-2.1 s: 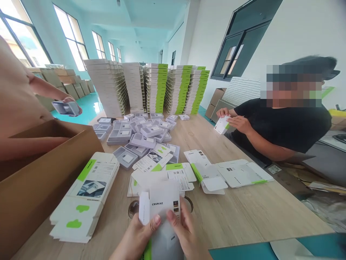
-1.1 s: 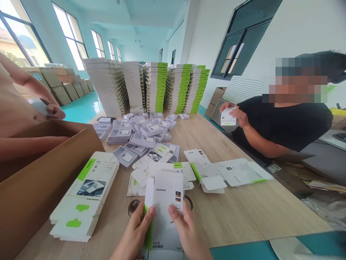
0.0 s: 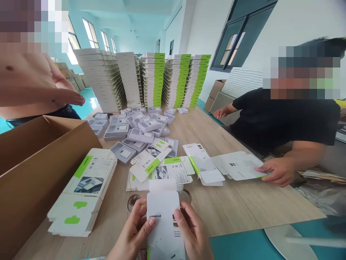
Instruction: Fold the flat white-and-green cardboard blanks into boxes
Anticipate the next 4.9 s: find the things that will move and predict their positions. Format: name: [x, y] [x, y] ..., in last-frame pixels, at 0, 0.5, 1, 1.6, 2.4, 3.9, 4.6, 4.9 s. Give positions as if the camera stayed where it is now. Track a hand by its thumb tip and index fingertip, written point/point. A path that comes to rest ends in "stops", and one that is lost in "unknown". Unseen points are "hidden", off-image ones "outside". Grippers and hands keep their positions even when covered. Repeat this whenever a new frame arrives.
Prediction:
white-and-green cardboard box blank: [164, 227] [169, 226] [171, 232] [175, 254] outside [165, 253] [163, 238] [161, 238]
left hand: [153, 214]/[154, 203] [156, 214]/[151, 210] [159, 221]/[167, 211] [157, 249]/[161, 235] outside/[176, 252] [157, 236]/[162, 238] [155, 228]/[163, 209] [152, 224]/[160, 212]
right hand: [176, 206]/[168, 202] [184, 215]/[187, 219] [183, 182]/[172, 177] [179, 244]/[153, 221] [178, 234]/[172, 227] [179, 234]/[180, 217] [180, 222]/[173, 219] [182, 229]/[179, 232]

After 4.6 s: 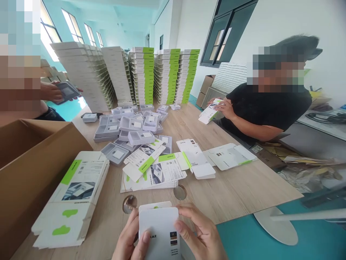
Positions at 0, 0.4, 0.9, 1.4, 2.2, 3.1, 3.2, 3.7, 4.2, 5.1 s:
white-and-green cardboard box blank: [159, 237] [157, 237] [163, 236] [166, 249] [158, 199] stops
left hand: [150, 229]/[158, 208] [147, 224]/[156, 211] [155, 238]/[169, 224] unknown
right hand: [176, 219]/[169, 216] [178, 225]/[175, 228] [175, 222]/[172, 220] [183, 238]/[180, 235] [175, 196]/[172, 205] [167, 193]/[176, 206] [166, 191]/[175, 204] [166, 188]/[174, 190] [166, 189]/[164, 189] [170, 189]/[163, 192]

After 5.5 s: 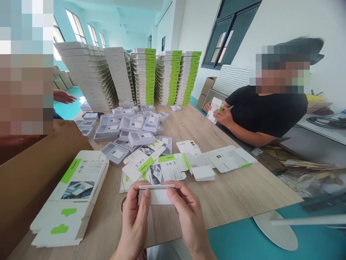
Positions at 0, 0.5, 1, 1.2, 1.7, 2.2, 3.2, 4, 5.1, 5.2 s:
white-and-green cardboard box blank: [157, 195] [156, 195] [156, 192] [157, 193] [154, 208] [150, 214] [145, 199] [182, 153] stops
white-and-green cardboard box blank: [144, 159] [144, 159] [144, 159] [144, 159] [144, 159] [144, 159] [144, 159] [145, 160] [151, 201] [149, 202]
left hand: [147, 188]/[149, 187] [142, 190]/[147, 187] [147, 187]/[149, 182] [147, 185]/[148, 177] [149, 190]/[145, 187] [136, 179]/[144, 176] [143, 182]/[139, 175] [138, 181]/[139, 171] unknown
right hand: [169, 187]/[164, 185] [170, 183]/[156, 186] [168, 180]/[160, 188] [178, 173]/[156, 177] [167, 180]/[160, 180] [163, 185]/[154, 171] [161, 193]/[153, 184] [207, 154]/[207, 151] [164, 178]/[157, 177] [163, 180]/[157, 176]

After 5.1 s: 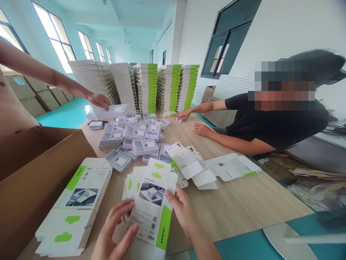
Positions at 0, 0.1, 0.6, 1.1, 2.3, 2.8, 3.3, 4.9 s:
white-and-green cardboard box blank: [153, 209] [151, 210] [162, 210] [154, 228] [152, 212] [157, 224] [156, 232] outside
right hand: [166, 186]/[160, 185] [165, 188]/[159, 184] [178, 198]/[170, 178] [167, 213]/[167, 203] [161, 203]/[157, 190] [167, 211]/[161, 196] [170, 207]/[158, 213] [172, 235]/[153, 235]

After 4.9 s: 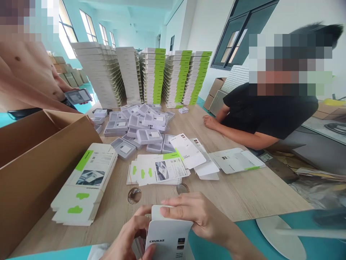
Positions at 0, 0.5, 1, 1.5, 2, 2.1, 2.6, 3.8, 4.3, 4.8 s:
white-and-green cardboard box blank: [169, 237] [170, 242] [173, 243] [178, 251] [169, 241] [171, 245] [174, 236] [172, 223] [160, 198] [159, 187]
left hand: [149, 246]/[153, 227] [161, 254]/[158, 225] [163, 240]/[161, 237] [167, 251]/[172, 240] [161, 255]/[159, 223] [164, 259]/[164, 230] [162, 246]/[162, 223] [162, 232]/[171, 208] [153, 196]/[145, 190] [145, 182]/[150, 183]
right hand: [175, 215]/[157, 214] [177, 221]/[157, 215] [198, 245]/[175, 219] [176, 229]/[188, 226] [165, 220]/[176, 232] [165, 218]/[176, 234] [172, 227]/[172, 200] [180, 207]/[175, 214] [190, 211]/[172, 197] [172, 182]/[166, 180]

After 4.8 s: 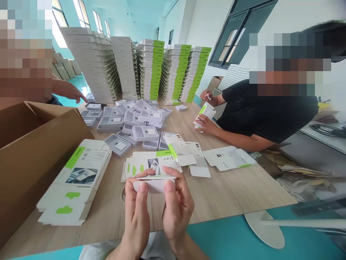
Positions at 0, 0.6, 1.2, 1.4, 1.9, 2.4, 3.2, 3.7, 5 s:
white-and-green cardboard box blank: [155, 186] [158, 189] [153, 189] [151, 189] [150, 187] [158, 185] [159, 184] [161, 184] [150, 197]
left hand: [140, 181]/[145, 182] [146, 184]/[143, 192] [143, 179]/[135, 182] [142, 177]/[134, 177] [141, 177]/[142, 178] [146, 181]/[148, 176] [144, 177]/[153, 178] [158, 188]/[155, 174] [148, 192]/[146, 189]
right hand: [168, 181]/[162, 179] [170, 185]/[169, 195] [167, 185]/[170, 190] [167, 186]/[168, 192] [166, 187]/[169, 183] [172, 180]/[165, 174] [167, 180]/[161, 178] [171, 179]/[165, 172] [160, 184]/[159, 173]

